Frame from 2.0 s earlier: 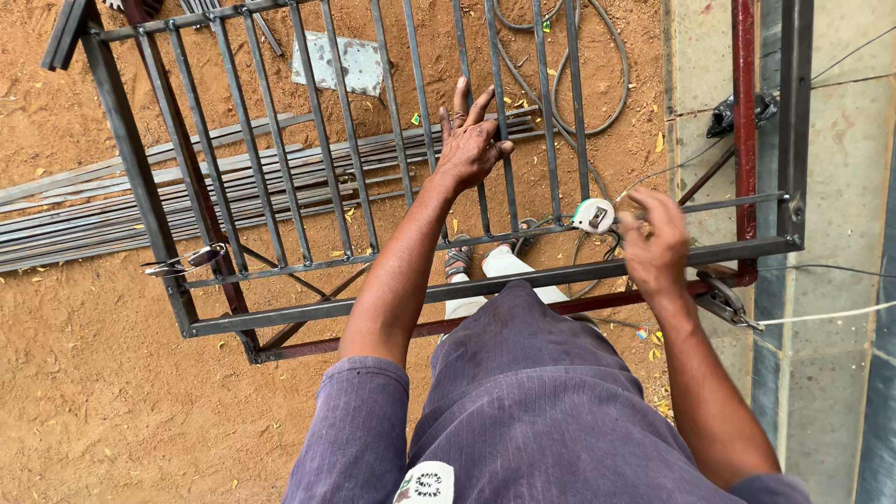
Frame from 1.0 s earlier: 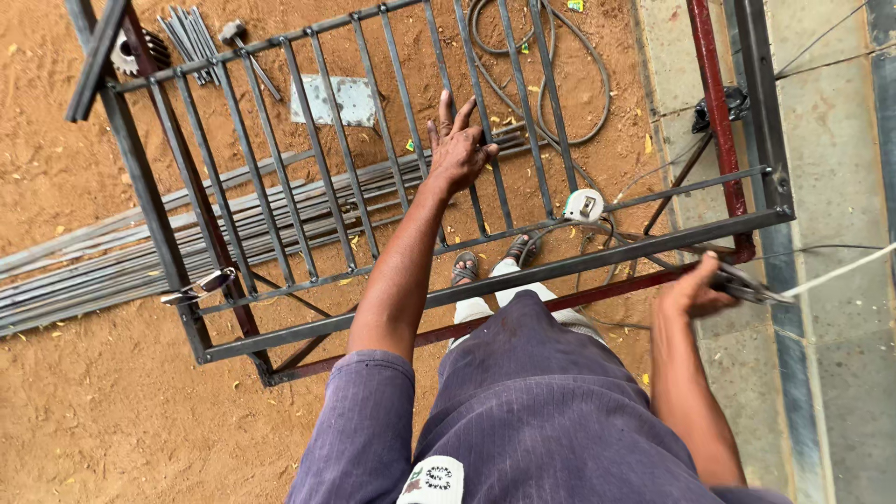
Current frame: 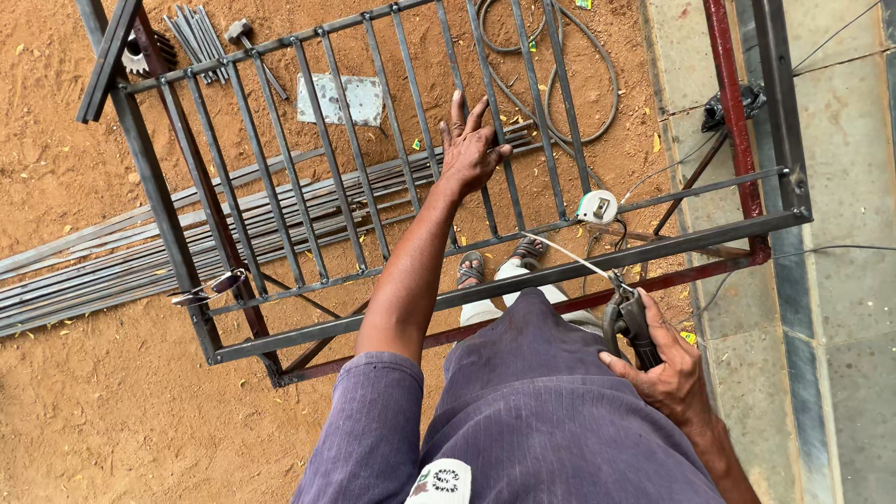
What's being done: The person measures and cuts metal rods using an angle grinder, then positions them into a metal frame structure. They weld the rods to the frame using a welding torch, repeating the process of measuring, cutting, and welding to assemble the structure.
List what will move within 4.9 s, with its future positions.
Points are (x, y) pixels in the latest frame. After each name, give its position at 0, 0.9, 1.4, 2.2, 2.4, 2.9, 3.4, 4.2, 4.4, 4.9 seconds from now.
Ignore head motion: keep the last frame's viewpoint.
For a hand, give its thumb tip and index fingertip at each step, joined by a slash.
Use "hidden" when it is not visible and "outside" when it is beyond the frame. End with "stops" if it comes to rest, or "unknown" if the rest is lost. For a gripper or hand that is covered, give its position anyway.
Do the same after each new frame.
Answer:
black welding electrode holder with rod: (631, 325) (630, 315) (629, 315) (625, 314) stops

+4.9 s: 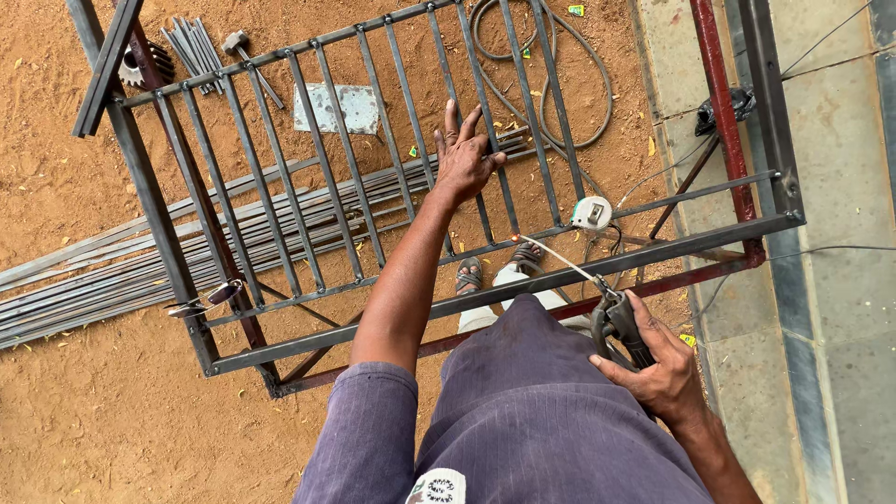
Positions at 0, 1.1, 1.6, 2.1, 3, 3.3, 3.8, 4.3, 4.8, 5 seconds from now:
black welding electrode holder with rod: (617, 328) (614, 328) (623, 324) (678, 321) (798, 291) (733, 269) (707, 307) (688, 317) (714, 317) (785, 230)
left hand: (507, 159)/(489, 162) (510, 160)/(493, 155) (507, 160)/(493, 159) (508, 159)/(493, 162) (468, 146)/(452, 146) (461, 149)/(450, 142) (462, 145)/(454, 140) (464, 146)/(456, 137) (468, 175)/(471, 138) (501, 197)/(518, 158)
right hand: (593, 360)/(631, 291) (592, 362)/(627, 293) (592, 355)/(644, 292) (636, 340)/(692, 297) (759, 264)/(811, 280) (702, 250)/(737, 263) (684, 286)/(700, 294) (652, 311)/(645, 312) (632, 299)/(637, 289) (553, 295)/(567, 241)

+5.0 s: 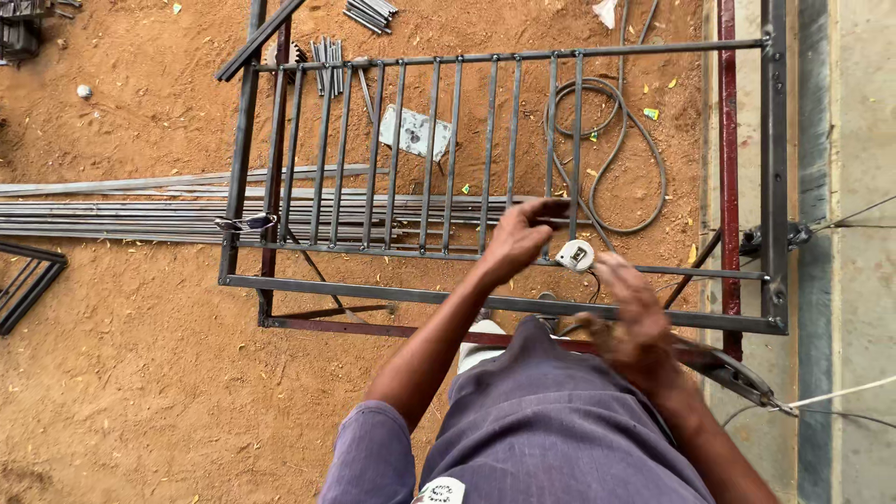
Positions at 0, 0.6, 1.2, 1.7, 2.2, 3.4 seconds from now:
white and green tape measure: (575, 255) (575, 255) (575, 255) (575, 255) (565, 266) (567, 328)
left hand: (545, 232)/(567, 201) (528, 278)/(542, 255) (561, 311)/(579, 298) (521, 296)/(517, 286) (547, 289)/(540, 277) (550, 323)/(540, 331)
right hand: (579, 322)/(600, 275) (497, 286)/(476, 239) (578, 274)/(578, 254) (618, 246)/(646, 209) (555, 276)/(571, 237) (580, 345)/(577, 328)

